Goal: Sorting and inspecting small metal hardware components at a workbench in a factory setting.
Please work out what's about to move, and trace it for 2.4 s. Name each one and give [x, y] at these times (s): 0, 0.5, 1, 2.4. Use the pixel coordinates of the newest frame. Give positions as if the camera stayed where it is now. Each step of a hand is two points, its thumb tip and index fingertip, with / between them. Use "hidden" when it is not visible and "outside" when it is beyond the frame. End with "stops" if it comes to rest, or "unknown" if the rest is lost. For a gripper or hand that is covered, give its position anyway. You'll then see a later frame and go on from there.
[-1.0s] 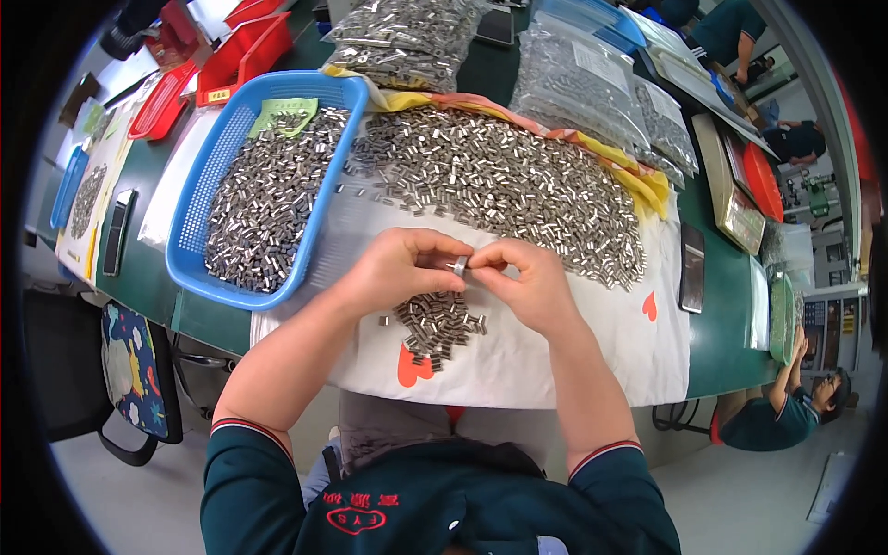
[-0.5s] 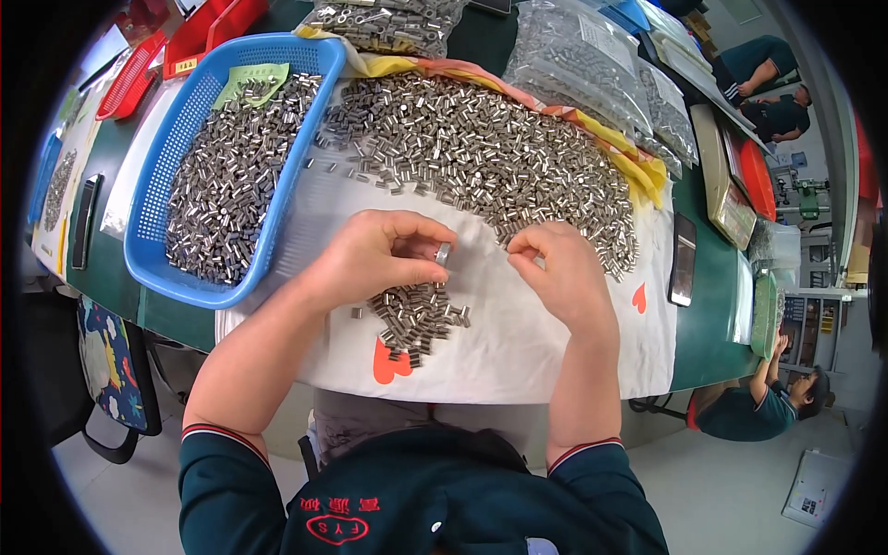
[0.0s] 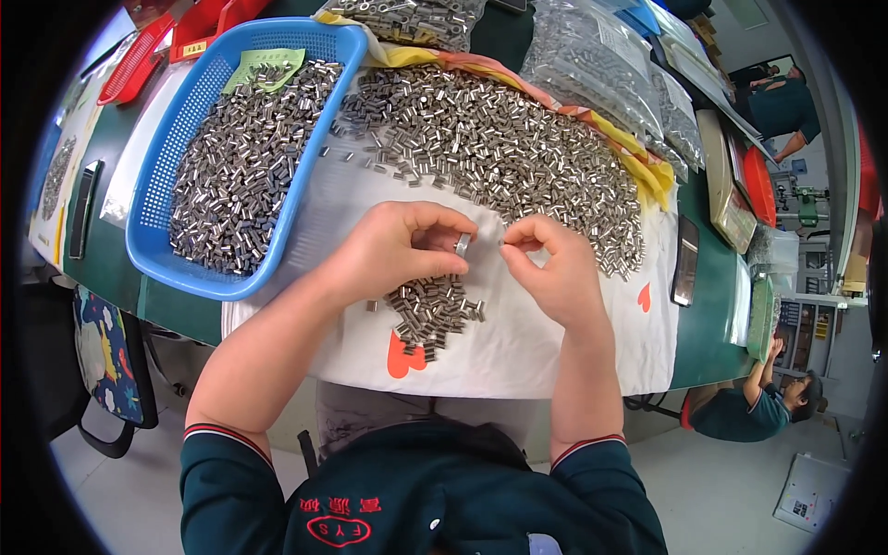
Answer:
silver metal ring gauge: [462, 244] [461, 239] [454, 235] [454, 260]
small metal sleeve: [502, 244] [469, 242] hidden hidden
left hand: [458, 269]/[468, 233] [462, 261]/[467, 228] [451, 254]/[454, 220] [451, 281]/[464, 246]
right hand: [508, 251]/[510, 243] [478, 252]/[484, 247] [470, 248]/[478, 251] [527, 226]/[529, 214]

